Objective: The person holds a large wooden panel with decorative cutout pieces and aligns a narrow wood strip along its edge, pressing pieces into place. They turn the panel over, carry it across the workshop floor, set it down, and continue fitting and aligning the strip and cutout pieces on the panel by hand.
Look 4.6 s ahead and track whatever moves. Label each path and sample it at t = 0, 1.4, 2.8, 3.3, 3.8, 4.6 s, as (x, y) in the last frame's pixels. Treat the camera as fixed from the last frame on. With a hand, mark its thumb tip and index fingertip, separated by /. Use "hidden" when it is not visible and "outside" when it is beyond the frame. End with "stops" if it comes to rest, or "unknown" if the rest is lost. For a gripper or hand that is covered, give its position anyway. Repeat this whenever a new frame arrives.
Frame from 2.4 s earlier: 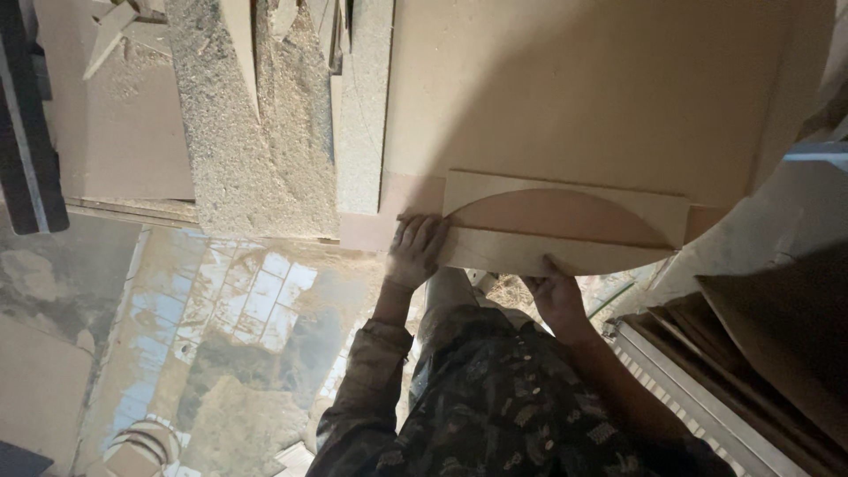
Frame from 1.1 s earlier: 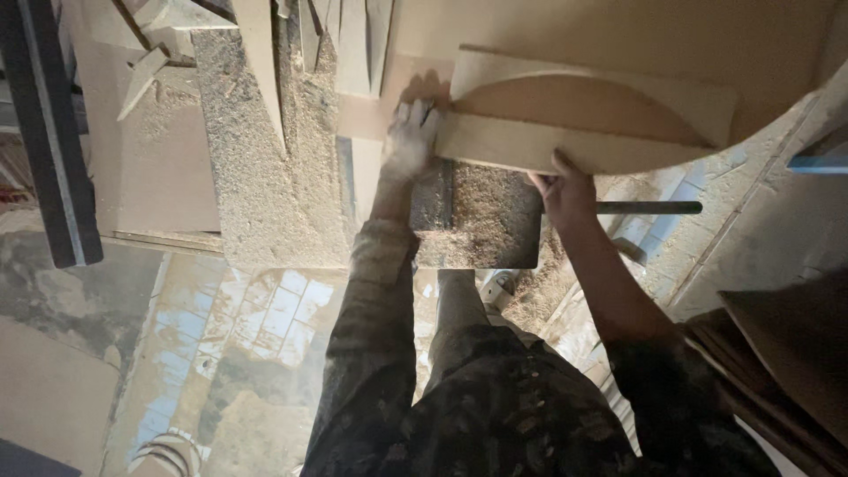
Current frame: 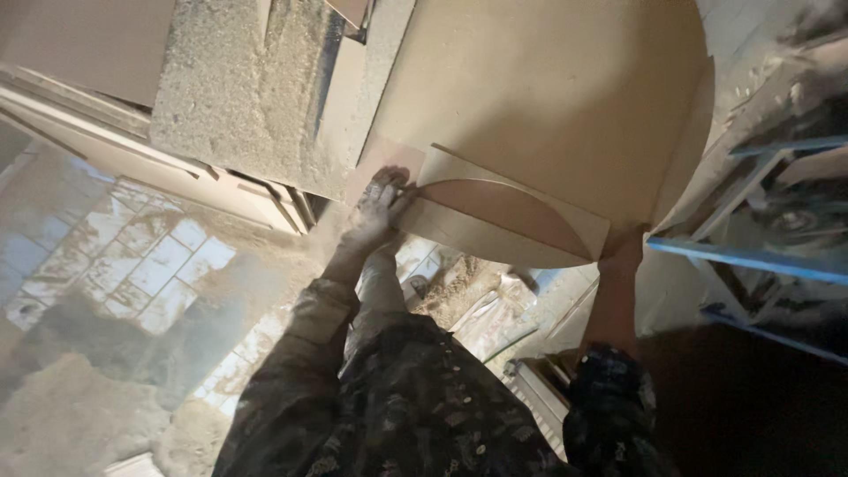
oval wooden panel with glued strips: (543, 99) (534, 110) (542, 102) (561, 88) (579, 71) (564, 101)
left hand: (396, 228)/(418, 187) (401, 206)/(408, 214) (398, 158)/(396, 182) (397, 120)/(391, 147) (404, 58)/(397, 91) (393, 149)/(385, 182)
right hand: (650, 213)/(624, 203) (652, 228)/(632, 208) (589, 225)/(594, 209) (602, 208)/(608, 196) (638, 193)/(624, 179) (660, 228)/(644, 217)

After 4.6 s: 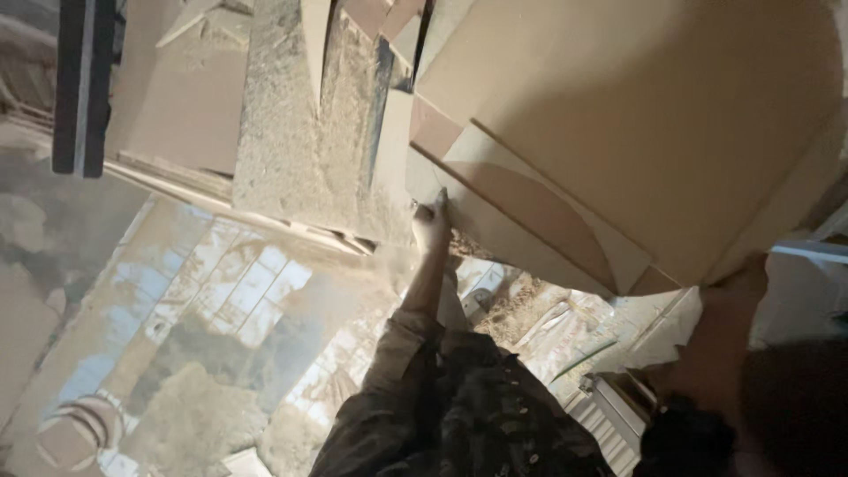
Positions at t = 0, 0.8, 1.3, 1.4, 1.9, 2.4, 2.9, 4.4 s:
oval wooden panel with glued strips: (629, 113) (612, 131) (612, 129) (610, 128) (607, 129) (602, 125) (598, 128) (598, 131)
left hand: (446, 182)/(440, 213) (439, 210)/(434, 233) (434, 190)/(429, 213) (429, 184)/(425, 202) (425, 168)/(419, 192) (438, 169)/(439, 186) (446, 178)/(442, 197) (434, 164)/(434, 178)
right hand: (761, 243)/(740, 229) (750, 255)/(733, 251) (743, 255)/(721, 246) (737, 259)/(715, 246) (718, 262)/(693, 246) (700, 266)/(680, 255) (684, 277)/(660, 265) (669, 286)/(653, 273)

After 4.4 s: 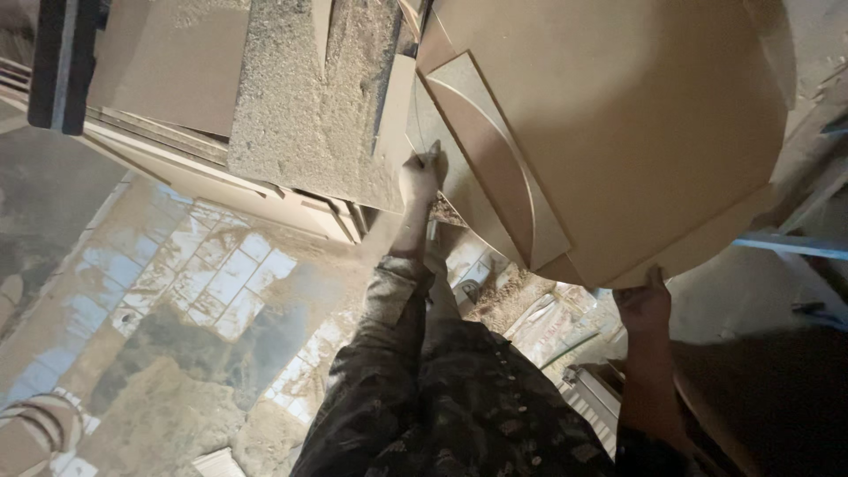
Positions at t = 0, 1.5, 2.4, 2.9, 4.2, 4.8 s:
oval wooden panel with glued strips: (596, 106) (593, 80) (595, 89) (598, 78) (592, 89) (596, 89)
left hand: (437, 134)/(435, 151) (439, 118)/(440, 132) (441, 119)/(439, 135) (449, 133)/(445, 135) (447, 139)/(442, 150) (445, 116)/(433, 139)
right hand: (659, 261)/(643, 251) (638, 244)/(630, 241) (640, 260)/(634, 253) (622, 255)/(611, 246) (596, 264)/(588, 259) (575, 265)/(563, 263)

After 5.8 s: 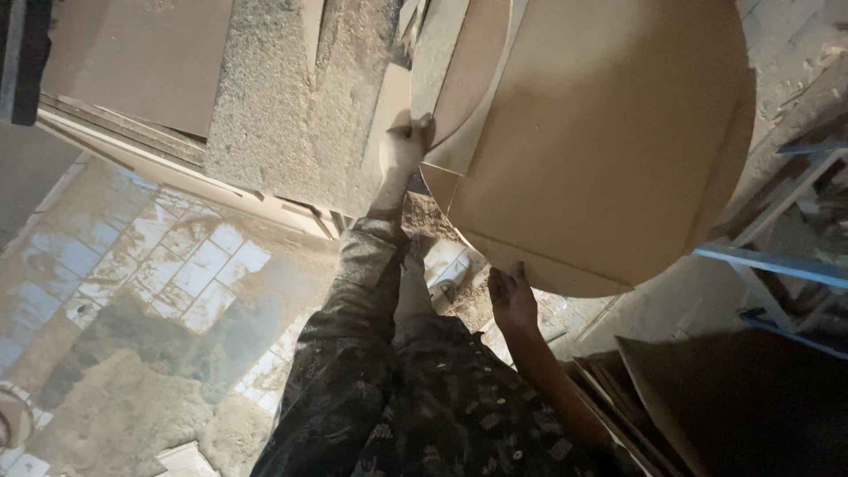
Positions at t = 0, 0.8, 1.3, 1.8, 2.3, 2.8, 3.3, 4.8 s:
oval wooden panel with glued strips: (583, 106) (589, 97) (593, 198) (621, 316) (535, 419) outside outside outside
left hand: (430, 112)/(422, 131) (437, 66)/(422, 95) (483, 192)/(460, 206) (515, 256)/(492, 273) (541, 307)/(522, 304) (482, 389)/(477, 372) outside outside
right hand: (522, 259)/(507, 256) (489, 250)/(478, 249) (547, 333)/(546, 338) (572, 397)/(557, 396) (464, 457)/(467, 442) outside outside outside

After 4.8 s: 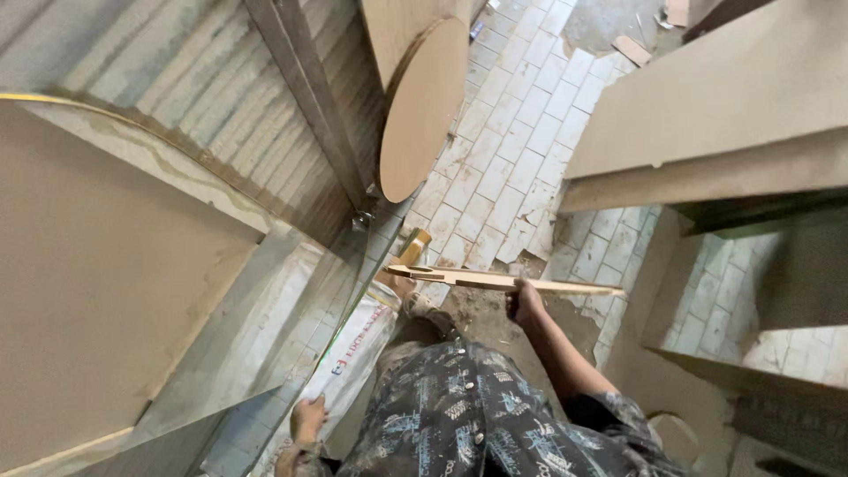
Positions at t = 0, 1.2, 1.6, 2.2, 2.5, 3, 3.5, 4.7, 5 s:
oval wooden panel with glued strips: (504, 281) (405, 80) (396, 131) hidden hidden hidden hidden hidden hidden
left hand: (327, 386)/(326, 401) (498, 362)/(499, 372) (559, 353)/(572, 362) (642, 469)/(650, 465) (625, 441)/(631, 432) outside outside outside outside
right hand: (515, 273)/(509, 288) (393, 46)/(395, 73) (430, 162)/(410, 166) (451, 359)/(455, 340) (439, 416)/(442, 396) outside outside outside outside

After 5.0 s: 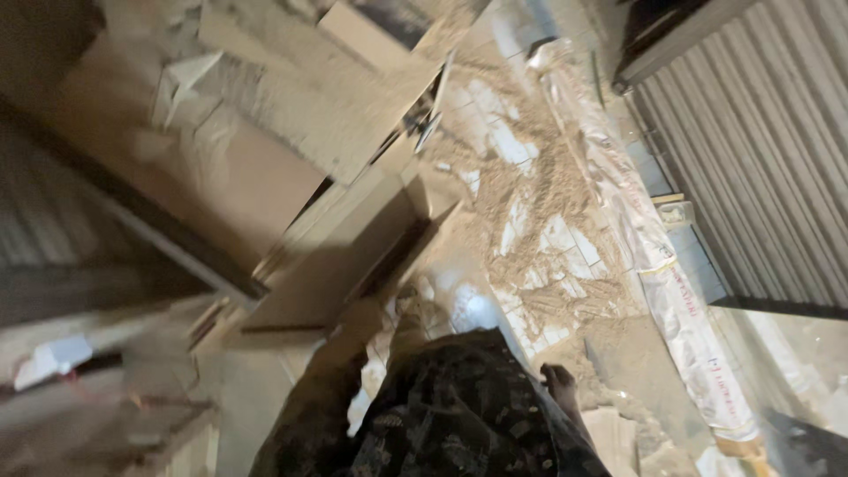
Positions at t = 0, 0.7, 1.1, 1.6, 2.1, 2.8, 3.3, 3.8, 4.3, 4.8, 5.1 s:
rectangular wooden panel with glued strips: (391, 265) (474, 192) (555, 38) (538, 92) (484, 54) outside outside outside outside outside outside
left hand: (388, 309)/(374, 294) (600, 174)/(572, 157) outside (483, 54)/(457, 74) (500, 150)/(486, 180) (489, 68)/(496, 78) (453, 53)/(462, 65) (466, 65)/(475, 73) (449, 55)/(458, 68) (443, 53)/(454, 69) (435, 51)/(444, 68)
right hand: (540, 349)/(535, 352) (619, 278)/(599, 288) (762, 166)/(714, 156) (753, 63)/(751, 83) outside outside outside outside outside outside outside

